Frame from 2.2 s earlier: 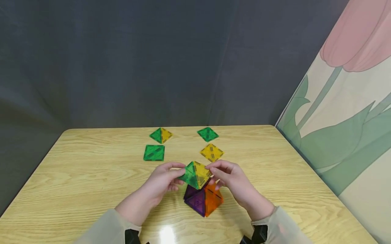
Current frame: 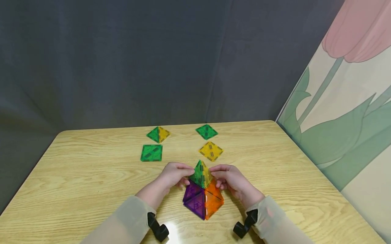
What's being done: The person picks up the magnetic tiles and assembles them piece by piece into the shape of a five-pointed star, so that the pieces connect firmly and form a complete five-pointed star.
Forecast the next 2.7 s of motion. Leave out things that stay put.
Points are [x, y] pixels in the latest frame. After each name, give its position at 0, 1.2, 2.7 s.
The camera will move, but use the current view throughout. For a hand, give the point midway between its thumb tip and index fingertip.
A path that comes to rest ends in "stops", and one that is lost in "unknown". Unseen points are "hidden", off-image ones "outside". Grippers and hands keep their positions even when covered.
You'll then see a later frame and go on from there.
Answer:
green magnetic tile pair: [152, 152] [152, 152] [148, 163]
left hand: [198, 170] [149, 138] [147, 159]
right hand: [214, 172] [166, 157] [162, 163]

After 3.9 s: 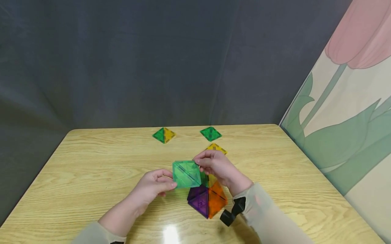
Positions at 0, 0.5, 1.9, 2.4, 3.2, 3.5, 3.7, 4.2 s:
green magnetic tile pair: [186, 174] [191, 185] [192, 188] stops
yellow magnetic tile pair: [216, 149] [216, 149] [216, 149] [216, 152] [211, 151] [205, 152] [205, 156] [202, 154]
left hand: [181, 180] [190, 195] [189, 179] [190, 180] [197, 143] [195, 144] [195, 147] [197, 151]
right hand: [199, 161] [193, 170] [220, 150] [231, 151] [228, 150] [224, 150] [219, 152] [208, 150]

